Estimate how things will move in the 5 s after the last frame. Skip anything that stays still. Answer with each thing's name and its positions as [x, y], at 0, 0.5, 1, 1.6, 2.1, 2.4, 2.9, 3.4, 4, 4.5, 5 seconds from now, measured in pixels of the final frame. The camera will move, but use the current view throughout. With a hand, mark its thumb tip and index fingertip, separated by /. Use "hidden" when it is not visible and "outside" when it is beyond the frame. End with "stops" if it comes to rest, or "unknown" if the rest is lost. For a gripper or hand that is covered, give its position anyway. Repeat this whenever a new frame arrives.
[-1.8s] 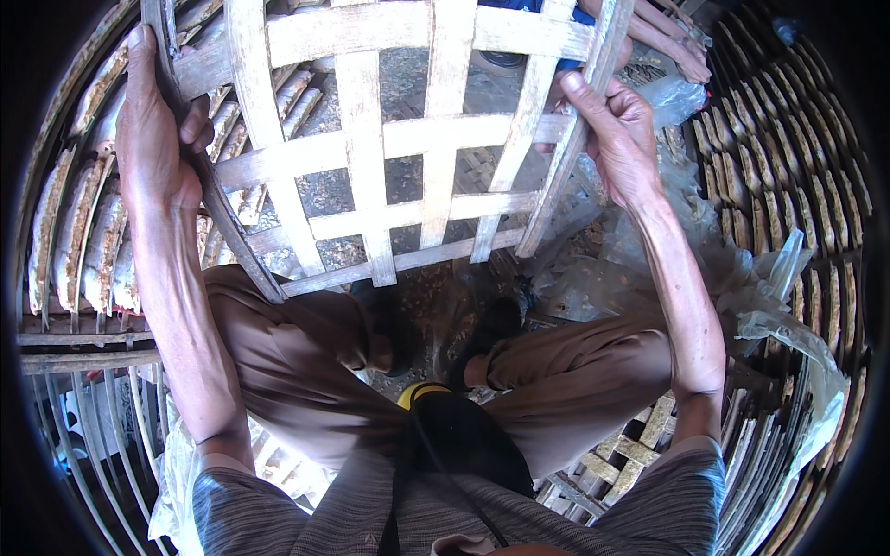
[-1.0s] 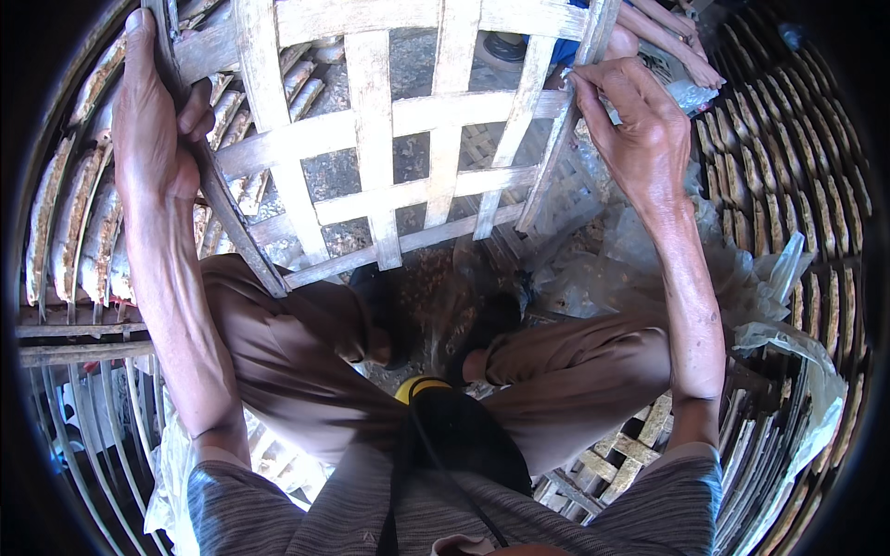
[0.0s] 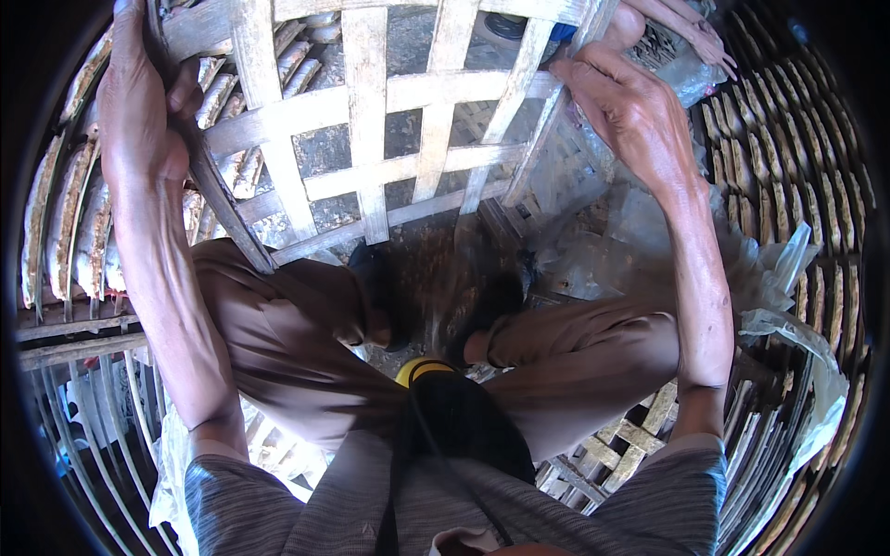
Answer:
woven bamboo lattice tray: [400, 49] [399, 44] [399, 38] [396, 25] [394, 12] outside outside outside [371, 28] [417, 12] [517, 69]
right hand: [584, 90]/[567, 65] [615, 67]/[629, 93] [573, 84]/[576, 75] [570, 91]/[570, 81] [563, 86]/[583, 70] [649, 36]/[632, 21] [656, 43]/[626, 58] [613, 43]/[583, 59] [380, 201]/[369, 115] [570, 41]/outside [536, 41]/outside

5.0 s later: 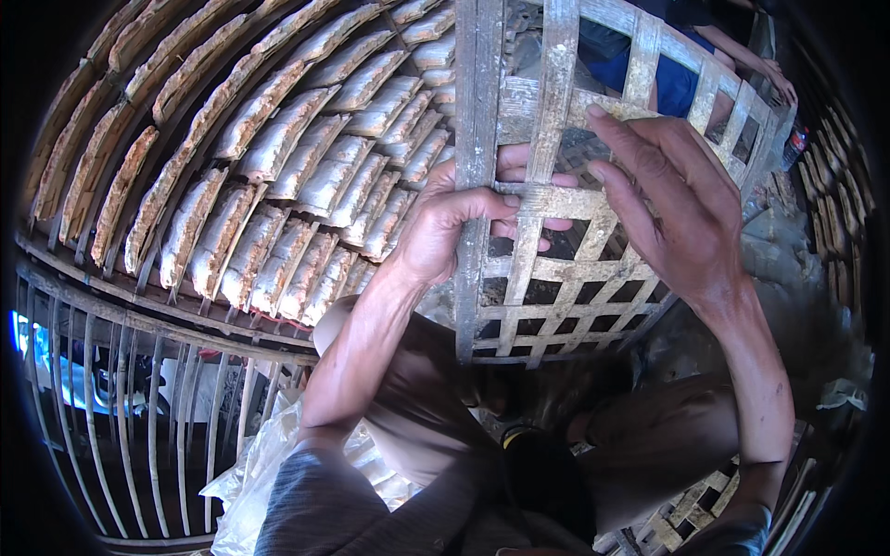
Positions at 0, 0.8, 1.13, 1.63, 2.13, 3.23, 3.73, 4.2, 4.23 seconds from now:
woven bamboo lattice tray: [605, 188] [625, 222] [619, 215] [605, 196] [608, 202] [570, 161] [580, 172] [590, 177] [591, 177]
left hand: [509, 213]/[548, 153] [555, 259]/[583, 201] [549, 247]/[580, 194] [523, 222]/[550, 170] [531, 238]/[559, 181] [451, 132]/[487, 109] [463, 122]/[506, 133] [479, 124]/[522, 138] [481, 124]/[524, 138]
right hand: [611, 168]/[597, 112] [602, 152]/[597, 143] [613, 147]/[617, 149] [562, 203]/[567, 200] [582, 136]/[587, 110] [563, 233]/[558, 223] [514, 201]/[500, 172] [517, 202]/[514, 193] [517, 200]/[515, 191]

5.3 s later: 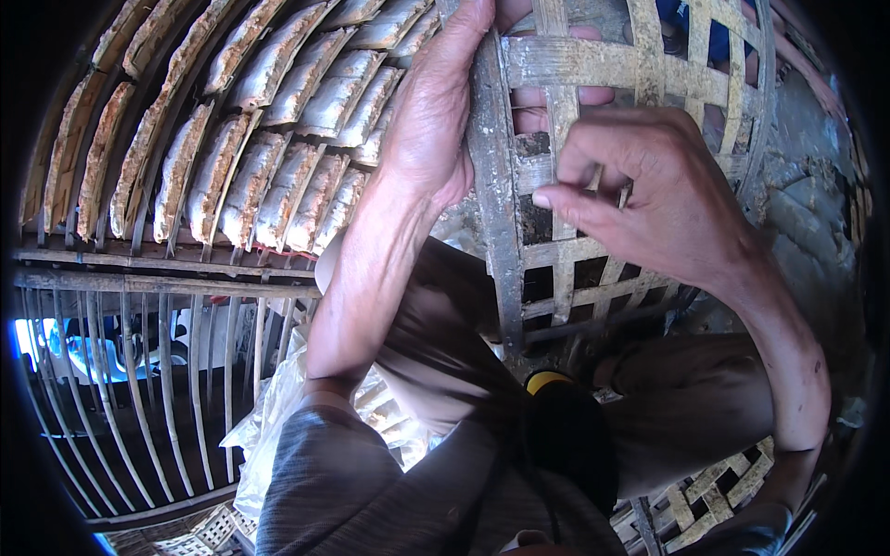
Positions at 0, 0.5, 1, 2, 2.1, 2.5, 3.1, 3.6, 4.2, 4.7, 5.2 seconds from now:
woven bamboo lattice tray: [647, 76] [638, 76] [630, 69] [634, 78] [631, 74] [616, 64] [627, 70] [611, 63] [614, 62] [605, 57] [605, 60]
left hand: outside/[556, 19] outside/[550, 9] outside/[540, 6] outside/[543, 11] outside/[541, 6] outside outside/[533, 7] outside outside outside outside/[507, 0]
right hand: [565, 184]/[585, 179] [551, 189]/[542, 169] [580, 229]/[599, 231] [550, 195]/[557, 192] [554, 189]/[563, 188] [564, 187]/[562, 195] [546, 192]/[558, 203] [553, 194]/[558, 198] [545, 211]/[544, 210] [545, 198]/[549, 200] [548, 200]/[550, 200]

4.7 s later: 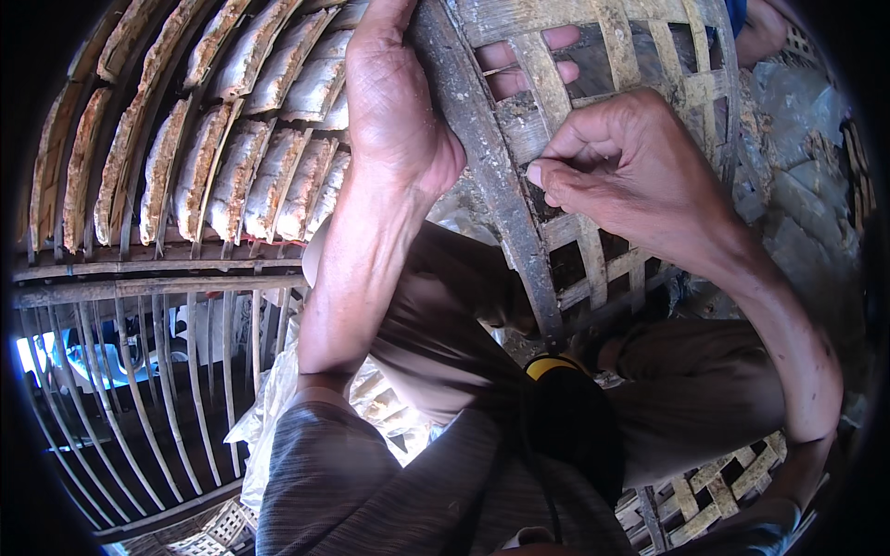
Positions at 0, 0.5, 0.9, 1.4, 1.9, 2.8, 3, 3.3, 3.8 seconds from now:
woven bamboo lattice tray: [612, 21] [611, 25] [613, 23] [603, 24] [601, 25] [596, 28] [598, 33] [596, 28] [605, 32]
right hand: [546, 176]/[550, 179] [549, 179]/[551, 179] [542, 200]/[536, 193] [567, 183]/[572, 192] [543, 203]/[543, 204] [540, 222]/[534, 214] [542, 226]/[543, 219] [556, 188]/[551, 186] [547, 194]/[543, 190]

